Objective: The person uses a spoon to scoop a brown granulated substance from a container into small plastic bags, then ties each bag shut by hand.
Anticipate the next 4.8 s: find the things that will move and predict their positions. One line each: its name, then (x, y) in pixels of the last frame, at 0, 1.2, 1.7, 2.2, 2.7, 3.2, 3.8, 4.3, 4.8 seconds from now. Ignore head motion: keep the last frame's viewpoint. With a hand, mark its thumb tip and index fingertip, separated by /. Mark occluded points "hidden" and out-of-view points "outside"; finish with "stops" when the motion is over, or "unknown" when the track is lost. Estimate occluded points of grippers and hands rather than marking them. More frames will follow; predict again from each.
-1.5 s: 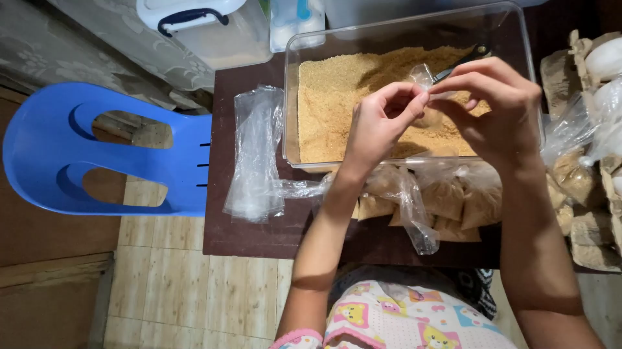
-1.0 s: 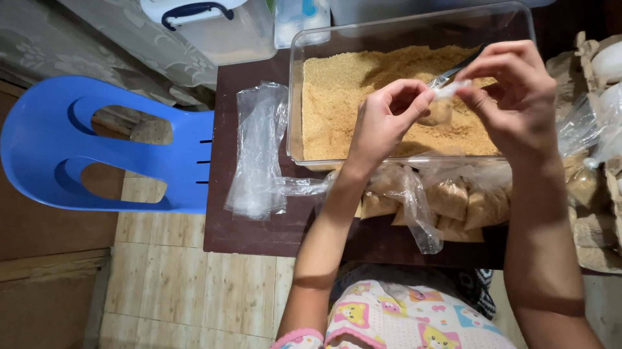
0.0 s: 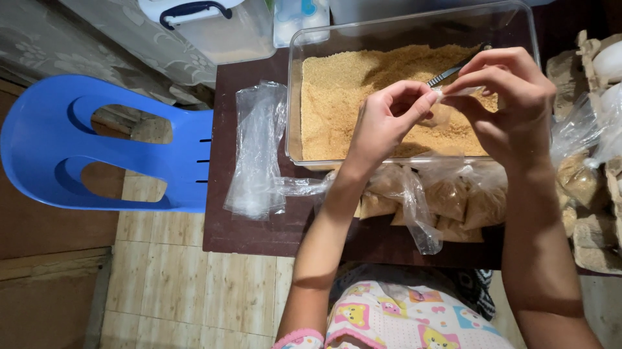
small knotted plastic bag of brown sugar: (438, 112) (442, 124) (445, 121) (438, 134) (453, 124) (443, 122) (432, 125) (545, 153) (569, 188)
left hand: (437, 100)/(438, 97) (444, 116)/(445, 101) (449, 114)/(455, 111) (444, 118)/(451, 105) (449, 128)/(456, 112) (438, 100)/(442, 69) (433, 105)/(435, 91) (478, 141)/(490, 116) (520, 156)/(536, 135)
right hand: (437, 93)/(450, 89) (458, 85)/(459, 88) (447, 104)/(452, 82) (447, 90)/(451, 88) (472, 67)/(472, 73) (439, 106)/(435, 93) (433, 116)/(424, 106) (576, 93)/(564, 100) (572, 153)/(560, 146)

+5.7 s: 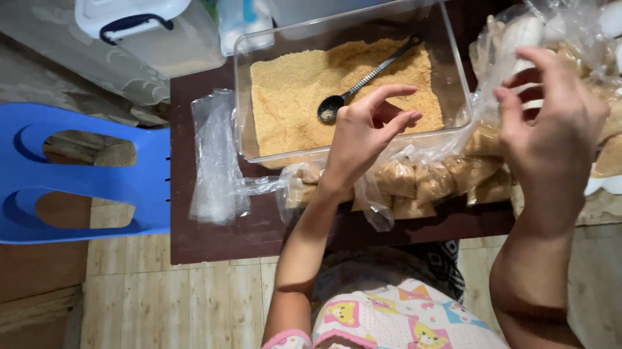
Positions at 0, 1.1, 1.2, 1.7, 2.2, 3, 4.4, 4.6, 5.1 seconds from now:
long clear plastic bag: hidden (233, 116) (240, 116) (240, 114) (224, 78) (412, 33) (363, 47) (366, 69) (366, 65)
left hand: (421, 119)/(417, 92) (224, 123)/(203, 110) (227, 129)/(204, 115) (229, 126)/(229, 128) (209, 95)/(213, 84) (376, 136)/(384, 122) (311, 82)/(307, 80) (328, 94)/(318, 80) (343, 91)/(342, 93)
right hand: (501, 86)/(515, 52) (265, 123)/(253, 103) (265, 124)/(254, 105) (277, 122)/(270, 106) (277, 111)/(263, 56) outside (412, 5)/(414, 0) (429, 29)/(396, 11) (385, 47)/(395, 46)

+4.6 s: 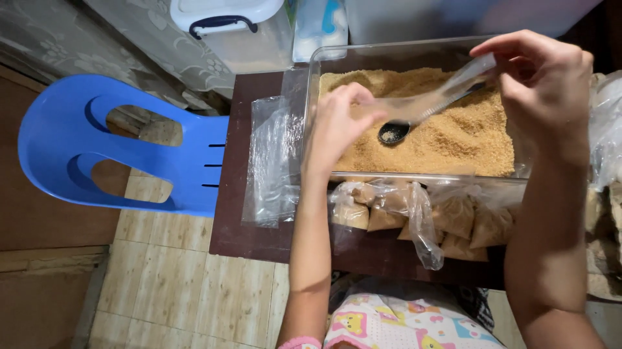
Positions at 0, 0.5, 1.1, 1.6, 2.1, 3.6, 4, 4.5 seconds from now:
long clear plastic bag: (428, 99) (427, 95) (442, 89) (421, 107) (420, 109) (413, 100) (403, 96) (405, 92)
left hand: (384, 117)/(375, 102) (400, 116)/(398, 118) (386, 120)/(377, 122) (404, 117)/(409, 110) (408, 114)/(408, 106) (395, 108)/(391, 80) (381, 103)/(381, 79) (384, 102)/(384, 82)
right hand: (503, 72)/(473, 51) (452, 82)/(463, 83) (489, 63)/(512, 56) (457, 86)/(444, 91) (449, 94)/(443, 94) (450, 99)/(433, 94) (489, 116)/(461, 94) (500, 131)/(484, 137)

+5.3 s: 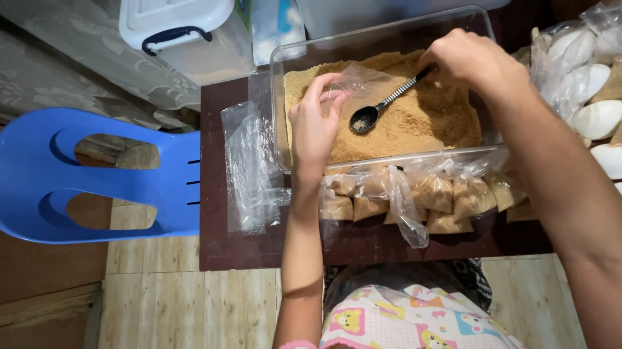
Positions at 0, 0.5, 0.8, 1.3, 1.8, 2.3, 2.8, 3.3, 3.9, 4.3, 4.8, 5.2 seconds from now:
long clear plastic bag: (364, 83) (360, 83) (342, 74) (346, 77) (340, 74) (322, 72) (317, 69) (319, 68) (319, 69) (322, 70) (337, 90) (341, 97)
black long-handled measuring spoon: (403, 89) (400, 91) (402, 93) (395, 92) (392, 123) (388, 105) (403, 88) (409, 89) (411, 87) (413, 79) (421, 68) (418, 71)
left hand: (346, 96)/(341, 77) (340, 95)/(334, 77) (322, 92)/(318, 70) (326, 99)/(324, 73) (318, 94)/(321, 74) (303, 93)/(304, 74) (304, 92)/(299, 70) (305, 90)/(298, 70) (307, 91)/(299, 70) (312, 92)/(304, 72) (320, 104)/(323, 88) (333, 94)/(331, 91)
right hand: (436, 85)/(417, 70) (437, 72)/(429, 76) (432, 88)/(422, 76) (437, 90)/(412, 85) (436, 124)/(403, 118) (428, 114)/(413, 101) (440, 106)/(435, 91) (450, 102)/(439, 88) (455, 101)/(442, 88) (449, 100)/(444, 81) (469, 79)/(458, 63) (465, 81)/(456, 65)

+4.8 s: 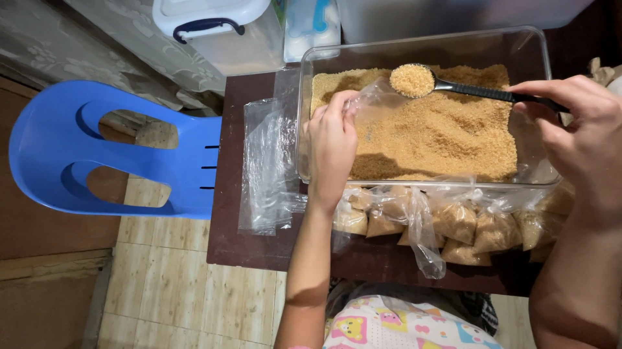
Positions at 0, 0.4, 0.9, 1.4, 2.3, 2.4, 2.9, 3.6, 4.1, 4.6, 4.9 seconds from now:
long clear plastic bag: (374, 99) (379, 108) (378, 116) (383, 119) (385, 131) (384, 131) (379, 132) (386, 140) (390, 146) (384, 135) (341, 115)
black long-handled measuring spoon: (476, 91) (472, 93) (467, 97) (489, 95) (467, 106) (466, 106) (474, 112) (484, 108) (491, 96) (510, 80) (485, 99)
left hand: (354, 111)/(359, 95) (371, 104)/(369, 100) (364, 97)/(362, 119) (371, 101)/(370, 101) (386, 108)/(382, 94) (383, 104)/(381, 93) (371, 100)/(372, 99) (381, 108)/(379, 102) (380, 119)/(393, 111) (387, 114)/(391, 116) (344, 80)/(345, 80)
right hand: (523, 104)/(513, 86) (517, 106)/(511, 87) (504, 109)/(503, 90) (534, 102)/(531, 86) (505, 115)/(500, 97) (502, 116)/(499, 96) (516, 123)/(530, 96) (540, 64)/(546, 72) (561, 62)/(567, 60) (593, 57)/(602, 50) (535, 67)/(556, 54)

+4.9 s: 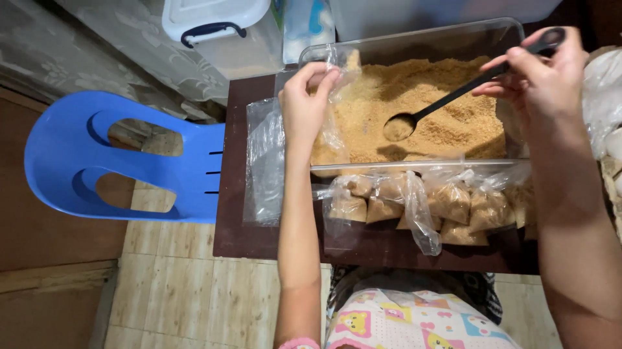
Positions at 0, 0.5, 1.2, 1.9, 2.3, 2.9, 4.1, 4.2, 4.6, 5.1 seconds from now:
long clear plastic bag: (335, 105) (338, 113) (343, 112) (336, 115) (336, 117) (340, 118) (365, 99) (366, 107) (341, 109) (351, 92)
black long-handled measuring spoon: (468, 86) (445, 66) (419, 102) (445, 68) (450, 65) (472, 55) (473, 55) (473, 56) (473, 54) (471, 60)
left hand: (337, 72)/(338, 72) (344, 89)/(333, 91) (348, 90)/(346, 75) (336, 86)/(331, 68) (339, 88)/(331, 67) (353, 90)/(347, 86) (343, 88)/(346, 92) (353, 78)/(357, 86) (346, 83)/(339, 84) (358, 83)/(358, 68)
right hand: (511, 53)/(529, 40) (495, 28)/(503, 33) (450, 65)/(455, 71) (507, 42)/(505, 47) (513, 39)/(505, 46) (557, 28)/(555, 30) (560, 42)/(534, 43) (561, 42)/(531, 43) (558, 45)/(536, 44) (559, 43)/(530, 47)

